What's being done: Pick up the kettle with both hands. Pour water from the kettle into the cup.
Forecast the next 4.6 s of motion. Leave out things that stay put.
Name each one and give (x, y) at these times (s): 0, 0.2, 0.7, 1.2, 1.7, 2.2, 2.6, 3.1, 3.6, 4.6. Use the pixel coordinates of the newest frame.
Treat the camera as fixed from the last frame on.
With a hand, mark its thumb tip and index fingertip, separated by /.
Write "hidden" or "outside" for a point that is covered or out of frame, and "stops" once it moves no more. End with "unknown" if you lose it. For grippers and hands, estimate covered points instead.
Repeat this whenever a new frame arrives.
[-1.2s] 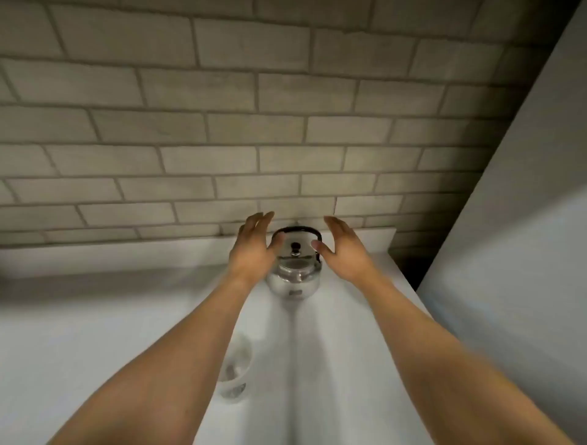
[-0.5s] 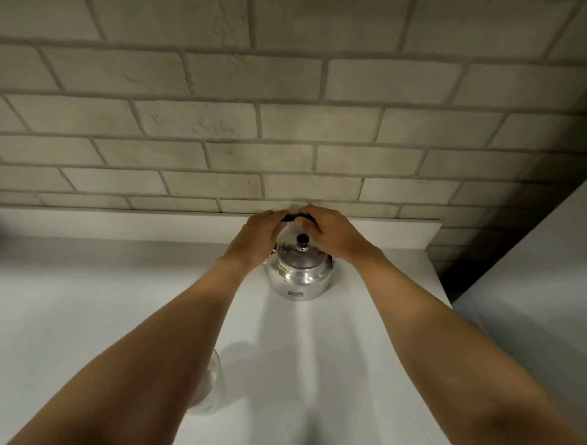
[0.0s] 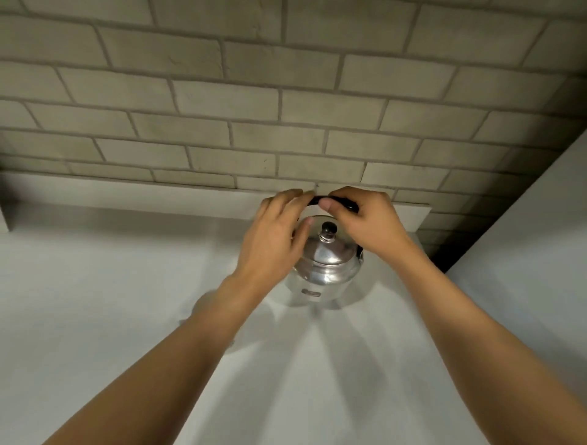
silver kettle with black handle: (323, 257) (337, 281) (332, 318) (306, 318) (313, 314) (317, 307) (322, 306) (330, 302) (331, 297) (326, 293)
left hand: (308, 219)/(309, 196) (321, 301)/(323, 273) (322, 336)/(316, 298) (292, 337)/(284, 298) (292, 333)/(279, 295) (290, 325)/(277, 288) (290, 327)/(277, 289) (294, 321)/(284, 284) (293, 316)/(283, 281) (291, 315)/(280, 279)
right hand: (324, 198)/(321, 200) (339, 218)/(338, 223) (315, 259)/(322, 258) (256, 259)/(271, 254) (228, 268)/(248, 259) (211, 269)/(232, 260) (209, 270)/(235, 261) (214, 270)/(245, 259) (213, 268)/(245, 257) (208, 265)/(241, 251)

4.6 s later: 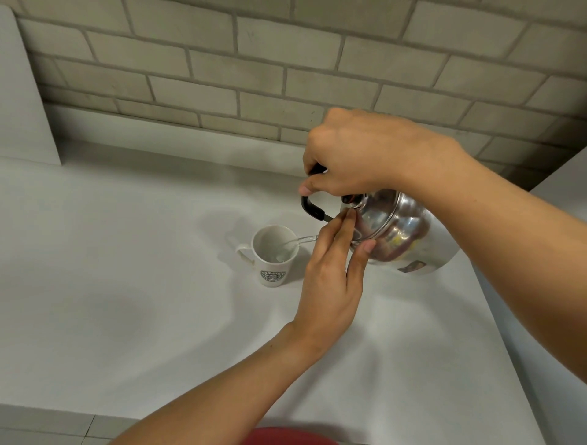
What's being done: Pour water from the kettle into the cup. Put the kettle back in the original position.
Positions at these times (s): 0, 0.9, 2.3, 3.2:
silver kettle with black handle: (395, 223) (386, 229) (373, 231) (346, 182)
left hand: (364, 239)/(351, 211) (355, 245)/(341, 216) (360, 186)/(369, 173) (333, 145)/(341, 138)
right hand: (295, 188)/(321, 181) (290, 192)/(312, 182) (384, 184)/(379, 178) (372, 156)/(365, 154)

